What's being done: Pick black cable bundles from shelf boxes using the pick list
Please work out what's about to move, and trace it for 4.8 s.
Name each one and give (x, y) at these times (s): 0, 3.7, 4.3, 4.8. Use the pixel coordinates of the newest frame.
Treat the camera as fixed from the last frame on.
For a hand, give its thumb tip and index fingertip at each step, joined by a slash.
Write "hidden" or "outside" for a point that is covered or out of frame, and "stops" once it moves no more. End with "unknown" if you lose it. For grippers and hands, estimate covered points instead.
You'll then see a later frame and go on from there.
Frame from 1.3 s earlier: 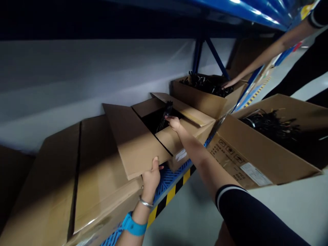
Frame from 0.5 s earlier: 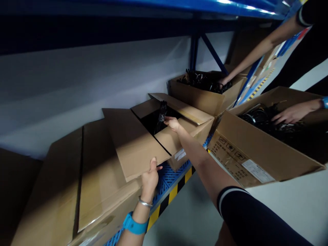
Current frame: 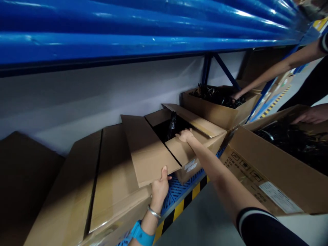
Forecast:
open cardboard box with white label: (175, 145) (187, 137) (186, 137) (198, 114)
left hand: (165, 166)/(170, 178) (198, 165)/(203, 154) (194, 158)/(185, 148) (196, 171)/(180, 151)
right hand: (175, 134)/(176, 135) (205, 119)/(206, 117) (204, 121)/(203, 113) unknown

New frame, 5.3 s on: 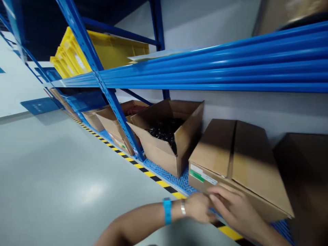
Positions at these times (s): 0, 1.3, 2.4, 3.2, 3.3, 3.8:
open cardboard box of black cables: (167, 137) (162, 145) (158, 147) (160, 148) (160, 149) (165, 149)
looped black cable bundle: hidden (164, 137) (210, 153) (158, 124) hidden hidden
left hand: (217, 214)/(220, 209) (130, 159)/(136, 157) (130, 157)/(136, 156) (132, 160)/(136, 158) stops
right hand: (214, 198)/(206, 194) (167, 131)/(168, 130) (210, 151)/(207, 148) (159, 122)/(162, 120) (150, 134)/(153, 132) (155, 164)/(156, 157)

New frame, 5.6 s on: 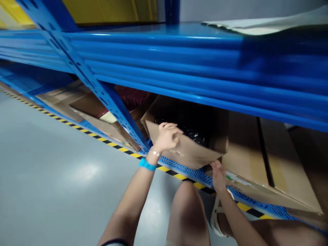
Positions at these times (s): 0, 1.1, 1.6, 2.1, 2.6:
open cardboard box of black cables: (184, 137) (176, 130) (184, 126) (191, 121) (181, 133)
left hand: (175, 139)/(181, 136) (180, 124)/(177, 129) (179, 124)/(176, 129) (177, 126)/(176, 131) (173, 134)/(169, 140)

